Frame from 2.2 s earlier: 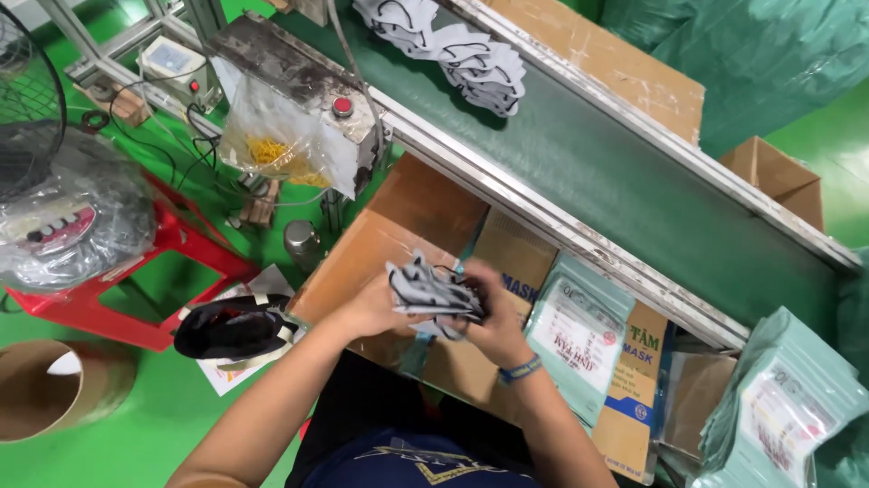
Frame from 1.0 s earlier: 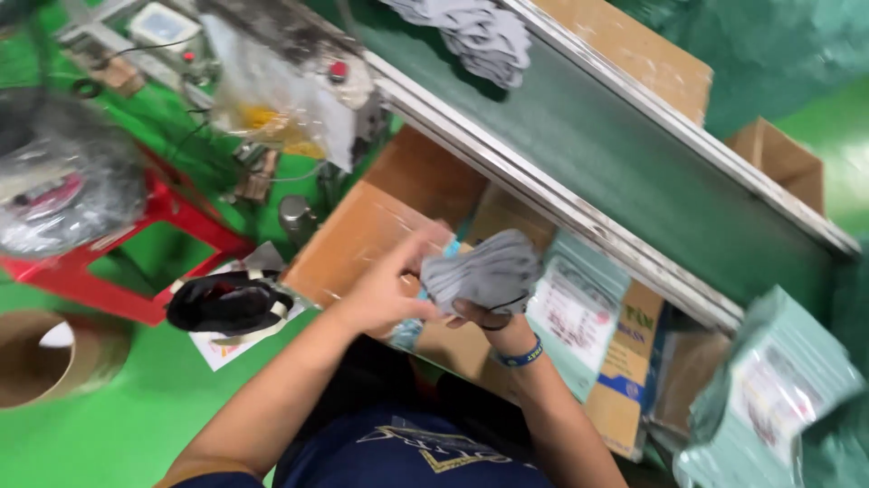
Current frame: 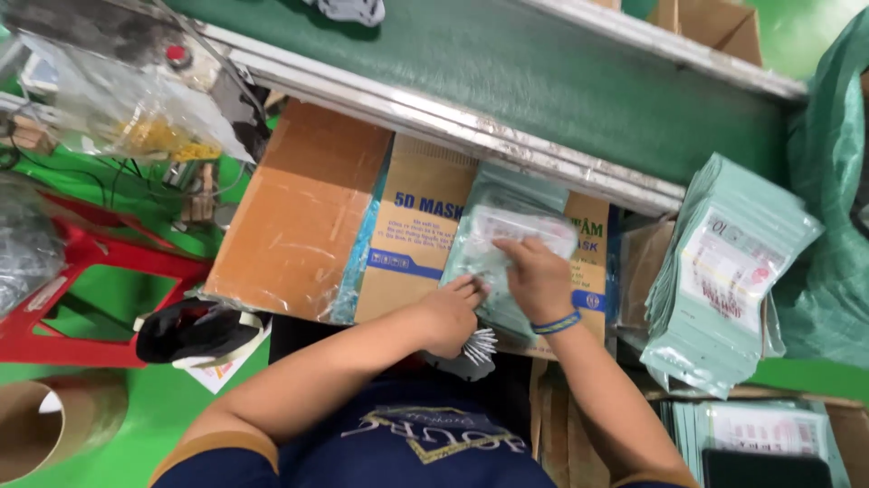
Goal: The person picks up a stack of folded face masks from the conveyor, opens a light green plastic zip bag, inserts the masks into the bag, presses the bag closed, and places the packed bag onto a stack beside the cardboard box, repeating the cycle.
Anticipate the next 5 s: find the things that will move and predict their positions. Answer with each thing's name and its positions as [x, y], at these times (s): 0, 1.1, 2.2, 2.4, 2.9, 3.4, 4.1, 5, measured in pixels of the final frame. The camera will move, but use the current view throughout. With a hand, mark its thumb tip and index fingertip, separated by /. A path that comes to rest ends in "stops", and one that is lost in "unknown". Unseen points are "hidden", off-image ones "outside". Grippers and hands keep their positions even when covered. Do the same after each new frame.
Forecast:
stack of grey folded masks: [464, 352] [481, 279] [500, 362] [486, 351] [483, 347] [487, 352] [486, 345] hidden
light green zip bag: [513, 260] [471, 280] [500, 349] [484, 341] [481, 339] [488, 341] [488, 337] hidden
stack of grey folded masks: [350, 9] [350, 9] [350, 9] [350, 9] [350, 9] [350, 9] [350, 9] [435, 49]
left hand: [452, 344]/[459, 323] [459, 302]/[477, 294] [453, 332]/[452, 324] [464, 327]/[462, 306] [462, 327]/[462, 309] [453, 323]/[445, 317] [466, 318]/[461, 305] [436, 112]/[440, 48]
right hand: [515, 266]/[498, 242] [459, 321]/[459, 275] [541, 313]/[533, 307] [514, 321]/[505, 313] [505, 322]/[494, 308] [540, 327]/[529, 311] [522, 325]/[513, 308] unknown

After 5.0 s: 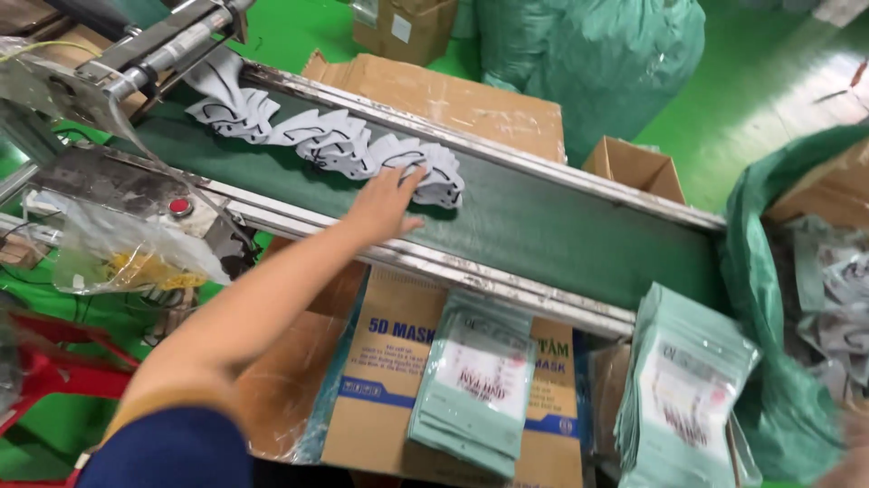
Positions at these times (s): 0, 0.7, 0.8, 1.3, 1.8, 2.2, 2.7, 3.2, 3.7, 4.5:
stack of grey folded masks: [421, 172] [502, 283] [460, 327] [313, 364] [354, 357] [318, 345] [447, 474] [462, 374] outside [470, 484]
light green zip bag: [478, 384] [478, 384] [478, 384] [478, 384] [478, 384] [478, 384] [495, 377] [522, 410] outside [467, 476]
left hand: [420, 226]/[424, 175] [493, 311]/[486, 264] [442, 324]/[436, 250] [331, 392]/[331, 319] [344, 422]/[350, 328] [323, 363]/[330, 346] [438, 456]/[455, 434] [459, 374]/[462, 363] outside [465, 446]/[460, 436]

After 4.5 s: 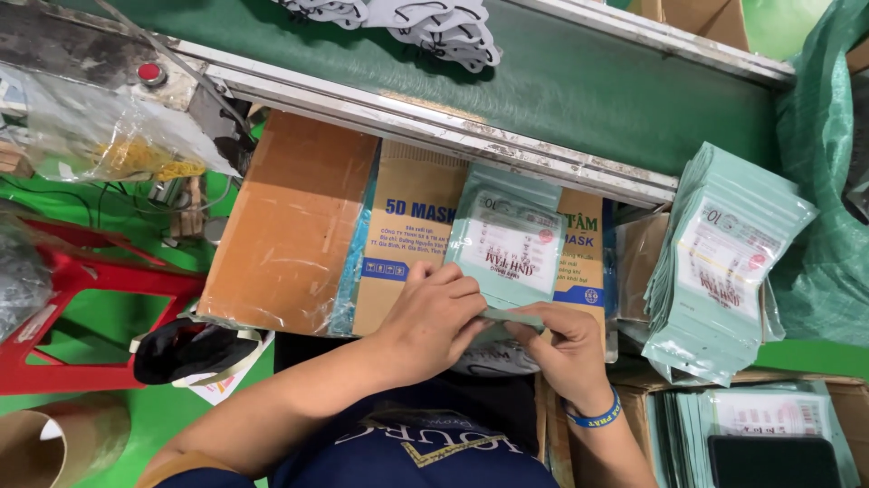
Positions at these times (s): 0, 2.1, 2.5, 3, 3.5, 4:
stack of grey folded masks: [441, 27] [446, 8] outside [472, 203] [315, 259] [298, 273]
left hand: [483, 328]/[477, 319] [436, 69]/[440, 17] [448, 21]/[446, 17] [442, 215]/[428, 130] [344, 287]/[323, 198] [341, 296]/[324, 242]

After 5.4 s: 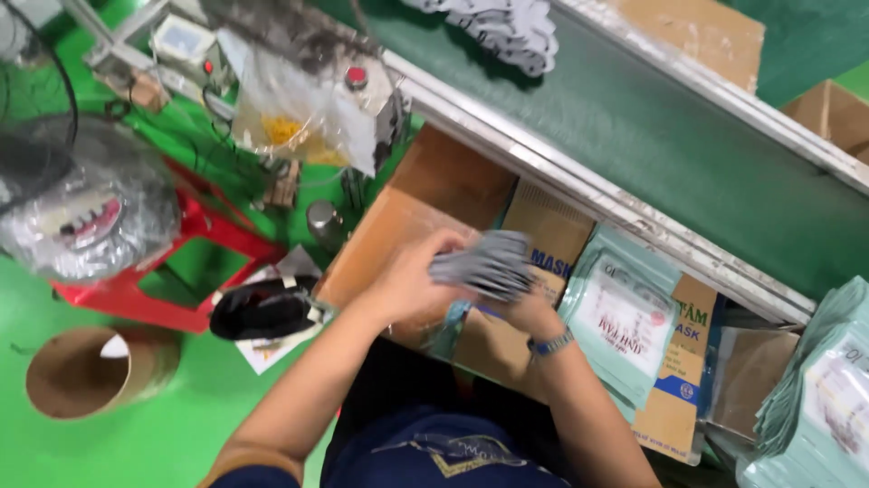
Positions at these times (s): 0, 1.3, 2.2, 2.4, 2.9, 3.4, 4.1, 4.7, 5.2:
stack of grey folded masks: [485, 266] [585, 346] [599, 424] [596, 425] [600, 417] [553, 399] hidden hidden hidden
light green zip bag: [622, 319] [638, 318] [601, 409] [603, 410] [604, 407] [559, 389] hidden hidden hidden
stack of grey folded masks: [509, 27] [509, 27] [509, 27] [509, 27] [509, 27] [509, 27] [588, 90] [681, 222] [487, 269]
left hand: [458, 292]/[458, 237] [565, 344]/[581, 332] [583, 387]/[581, 364] [597, 388]/[601, 365] [597, 388]/[600, 379] [568, 358]/[567, 339] [573, 129]/[601, 74] [660, 267]/[657, 214] [457, 299]/[473, 226]
right hand: [474, 298]/[476, 269] [643, 342]/[625, 326] [600, 396]/[603, 378] [609, 390]/[607, 381] [620, 397]/[615, 380] [618, 375]/[611, 361] [807, 427]/[787, 419] [591, 278]/[615, 263] [485, 310]/[504, 259]

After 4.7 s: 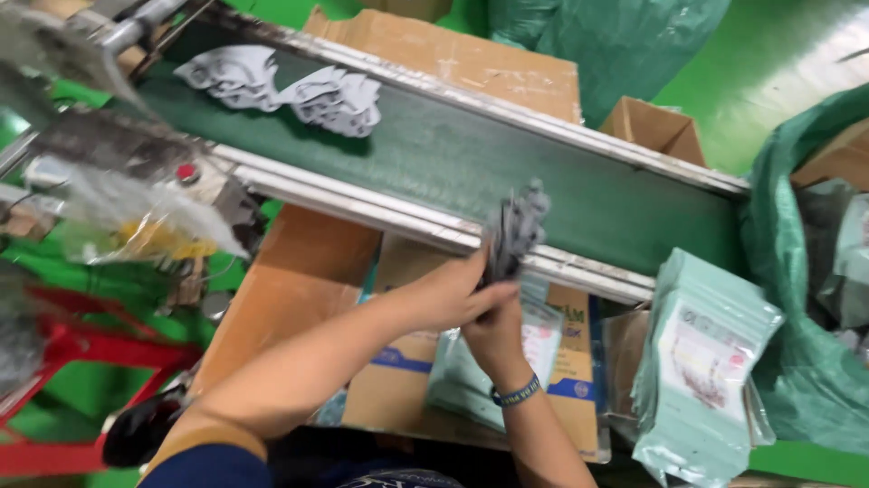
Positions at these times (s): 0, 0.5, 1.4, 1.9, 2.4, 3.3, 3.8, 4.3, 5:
stack of grey folded masks: [512, 237] [344, 328] [321, 367] [438, 446] [470, 454] [473, 458] [466, 459] [468, 479] outside
light green zip bag: [509, 355] [509, 355] [509, 355] [509, 355] [515, 354] [472, 446] [473, 439] [478, 460] [473, 472]
left hand: [504, 282]/[497, 235] [340, 358]/[341, 283] [339, 423]/[336, 340] [420, 433]/[441, 384] [465, 450]/[471, 418] [486, 456]/[491, 434] [462, 429]/[463, 416] [449, 436]/[436, 423] [466, 450]/[463, 428]
right hand: [462, 305]/[482, 286] [364, 363]/[373, 308] [345, 405]/[352, 343] [496, 385]/[501, 379] [508, 364]/[499, 350] [474, 431]/[477, 386] [494, 422]/[494, 414] [549, 426]/[548, 420] [496, 447]/[490, 431]

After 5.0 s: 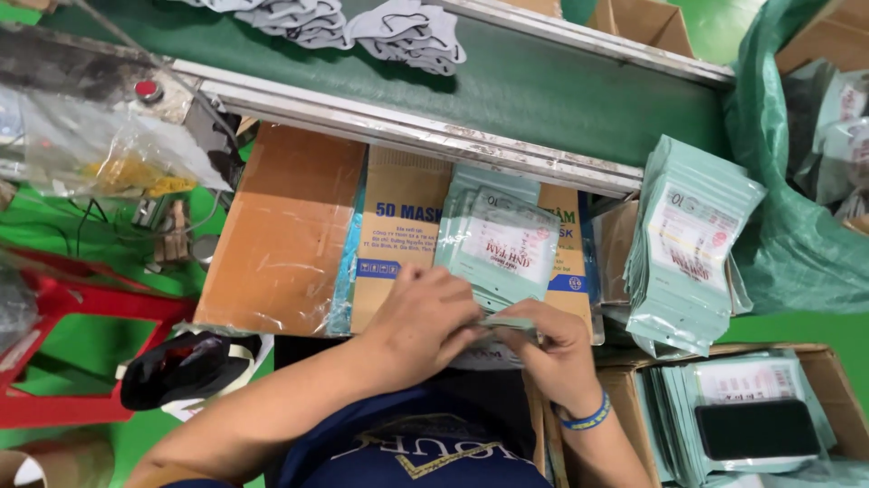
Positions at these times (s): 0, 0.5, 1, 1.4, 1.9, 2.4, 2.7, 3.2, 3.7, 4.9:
stack of grey folded masks: [486, 357] [494, 317] hidden hidden hidden hidden hidden hidden hidden hidden
light green zip bag: [492, 343] [497, 298] hidden hidden hidden hidden hidden hidden hidden hidden
stack of grey folded masks: [407, 37] [407, 37] [418, 58] [466, 67] [386, 224] [328, 259] [334, 266] [372, 264] [480, 347] [466, 241]
light green zip bag: [505, 247] [505, 247] [505, 247] [505, 247] [505, 247] [505, 247] [505, 247] [505, 247] [497, 254] [549, 257]
left hand: [479, 334]/[475, 314] [459, 280]/[441, 272] [391, 94]/[424, 42] [460, 112]/[457, 95] [374, 268]/[373, 190] [341, 295]/[320, 230] [345, 291]/[328, 244] [351, 306]/[351, 270] [445, 349]/[453, 330] [457, 262]/[460, 253]
right hand: [504, 335]/[498, 322] [555, 275]/[546, 266] unknown

